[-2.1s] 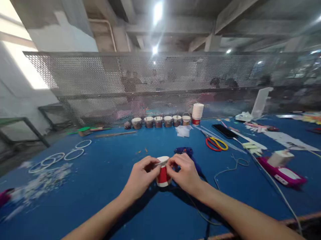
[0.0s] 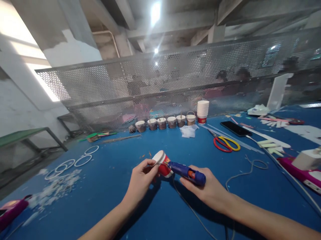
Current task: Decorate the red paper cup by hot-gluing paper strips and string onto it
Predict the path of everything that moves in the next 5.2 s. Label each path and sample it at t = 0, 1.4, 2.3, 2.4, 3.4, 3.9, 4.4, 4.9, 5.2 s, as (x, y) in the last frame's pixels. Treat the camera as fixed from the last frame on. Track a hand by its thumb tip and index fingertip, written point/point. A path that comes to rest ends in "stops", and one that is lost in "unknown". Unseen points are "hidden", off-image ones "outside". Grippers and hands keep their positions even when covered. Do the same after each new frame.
red paper cup: (163, 165) (164, 166) (166, 170) (166, 170) (165, 170) (165, 171) (163, 171) (163, 167) (163, 165)
blue hot glue gun: (188, 173) (185, 181) (189, 175) (190, 174) (193, 171) (193, 171) (196, 164) (194, 155) (194, 161)
long grey string: (233, 231) (232, 239) (236, 238) (237, 238) (240, 237) (241, 238) (243, 237) (241, 231) (239, 233)
left hand: (160, 165)/(158, 169) (161, 167)/(160, 171) (159, 167)/(159, 170) (158, 167)/(159, 169) (155, 168)/(156, 171) (156, 169)/(156, 171) (153, 166)/(153, 168) (156, 165)/(156, 168) (157, 166)/(157, 170)
right hand: (181, 178)/(189, 184) (181, 185)/(185, 190) (183, 179)/(192, 185) (183, 177)/(193, 185) (184, 175)/(193, 182) (184, 176)/(193, 183) (186, 169)/(200, 180) (190, 153)/(196, 156) (180, 164)/(178, 165)

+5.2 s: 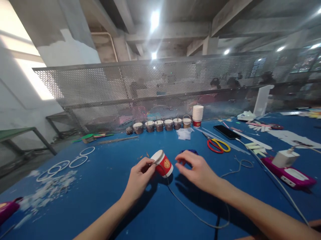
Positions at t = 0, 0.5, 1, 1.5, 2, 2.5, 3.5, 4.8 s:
red paper cup: (162, 164) (161, 170) (163, 174) (164, 174) (164, 178) (166, 175) (163, 174) (160, 164)
long grey string: (229, 220) (220, 227) (221, 226) (224, 226) (227, 224) (228, 222) (224, 227) (222, 211)
left hand: (157, 165)/(157, 169) (158, 167)/(160, 171) (159, 170)/(164, 172) (159, 169)/(162, 173) (156, 168)/(159, 172) (158, 167)/(161, 173) (157, 169)/(157, 173) (156, 162)/(154, 165)
right hand: (178, 162)/(176, 164) (166, 166)/(167, 174) (170, 165)/(170, 172) (170, 166)/(171, 172) (173, 162)/(174, 167) (172, 164)/(168, 168) (164, 173)/(168, 175) (182, 148)/(180, 152)

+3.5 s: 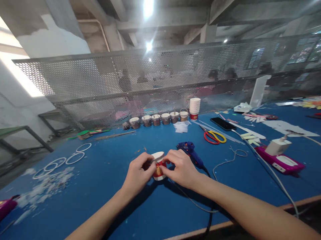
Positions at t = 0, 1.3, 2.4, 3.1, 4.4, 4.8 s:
red paper cup: (159, 167) (156, 157) (147, 157) (149, 159) (151, 161) (151, 162)
blue hot glue gun: (189, 151) (189, 151) (166, 158) (164, 164) (168, 159) (169, 159)
long grey string: (217, 211) (216, 198) (208, 172) stops
left hand: (153, 162)/(154, 166) (152, 155)/(151, 158) (144, 156)/(144, 159) (147, 158)/(147, 162) (144, 158)/(143, 160) (143, 159)/(143, 161)
right hand: (161, 166)/(164, 167) (178, 141)/(176, 145) (163, 165)/(170, 169) (162, 170)/(168, 174) (163, 164)/(172, 170) (163, 164)/(171, 170)

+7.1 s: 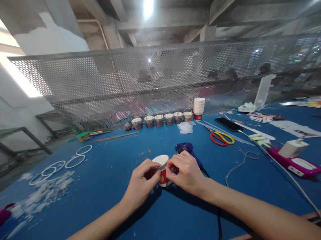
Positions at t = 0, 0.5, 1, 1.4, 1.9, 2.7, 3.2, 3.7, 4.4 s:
red paper cup: (162, 171) (163, 172) (161, 167) (161, 164) (161, 170) (158, 164) (155, 159) (154, 159) (159, 162)
blue hot glue gun: (187, 151) (187, 151) (187, 151) (187, 151) (187, 151) (187, 151) (179, 158) (182, 153) (172, 158)
long grey string: (226, 183) (227, 182) (226, 182) (227, 183) (227, 184) (226, 191) (222, 188) (212, 183) (217, 181)
left hand: (160, 171)/(163, 172) (158, 167)/(160, 172) (155, 163)/(157, 167) (159, 166)/(161, 169) (158, 167)/(162, 171) (155, 164)/(155, 166) (152, 159)/(150, 163) (152, 159)/(152, 161) (157, 163)/(156, 168)
right hand: (169, 165)/(171, 173) (169, 161)/(171, 169) (169, 164)/(170, 166) (167, 165)/(166, 167) (168, 165)/(169, 171) (192, 136)/(194, 140) (183, 164)/(185, 161) (184, 157)/(183, 158) (170, 167)/(172, 165)

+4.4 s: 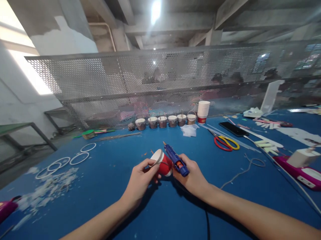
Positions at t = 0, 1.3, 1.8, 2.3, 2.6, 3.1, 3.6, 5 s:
red paper cup: (162, 163) (157, 158) (157, 159) (158, 162) (159, 163) (159, 164) (159, 164) (157, 162)
blue hot glue gun: (176, 160) (178, 170) (178, 170) (178, 172) (180, 169) (181, 168) (179, 170) (188, 151)
long grey string: (222, 187) (224, 188) (225, 188) (224, 188) (225, 188) (225, 187) (225, 188) (219, 193)
left hand: (161, 164)/(160, 169) (156, 162)/(155, 163) (156, 163)/(156, 165) (155, 163)/(157, 165) (153, 163)/(155, 164) (152, 164)/(154, 164) (152, 164)/(154, 165) (149, 162)/(151, 163)
right hand: (173, 170)/(176, 167) (172, 175)/(183, 181) (172, 176)/(183, 182) (173, 177)/(184, 183) (173, 174)/(183, 181) (173, 173)/(184, 180) (172, 176)/(182, 181) (183, 152)/(187, 156)

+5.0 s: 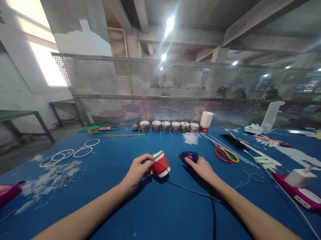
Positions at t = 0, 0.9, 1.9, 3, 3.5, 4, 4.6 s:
red paper cup: (160, 164) (155, 157) (162, 169) (160, 170) (162, 167) (161, 170) (160, 169)
long grey string: (219, 201) (216, 201) (217, 197) (218, 193) (220, 193) (219, 196) (218, 196)
right hand: (185, 158)/(188, 163) (156, 164)/(160, 156) (165, 161)/(165, 166) (164, 160)/(164, 157) (161, 163)/(160, 161) (164, 165)/(161, 164) (164, 166)/(162, 167)

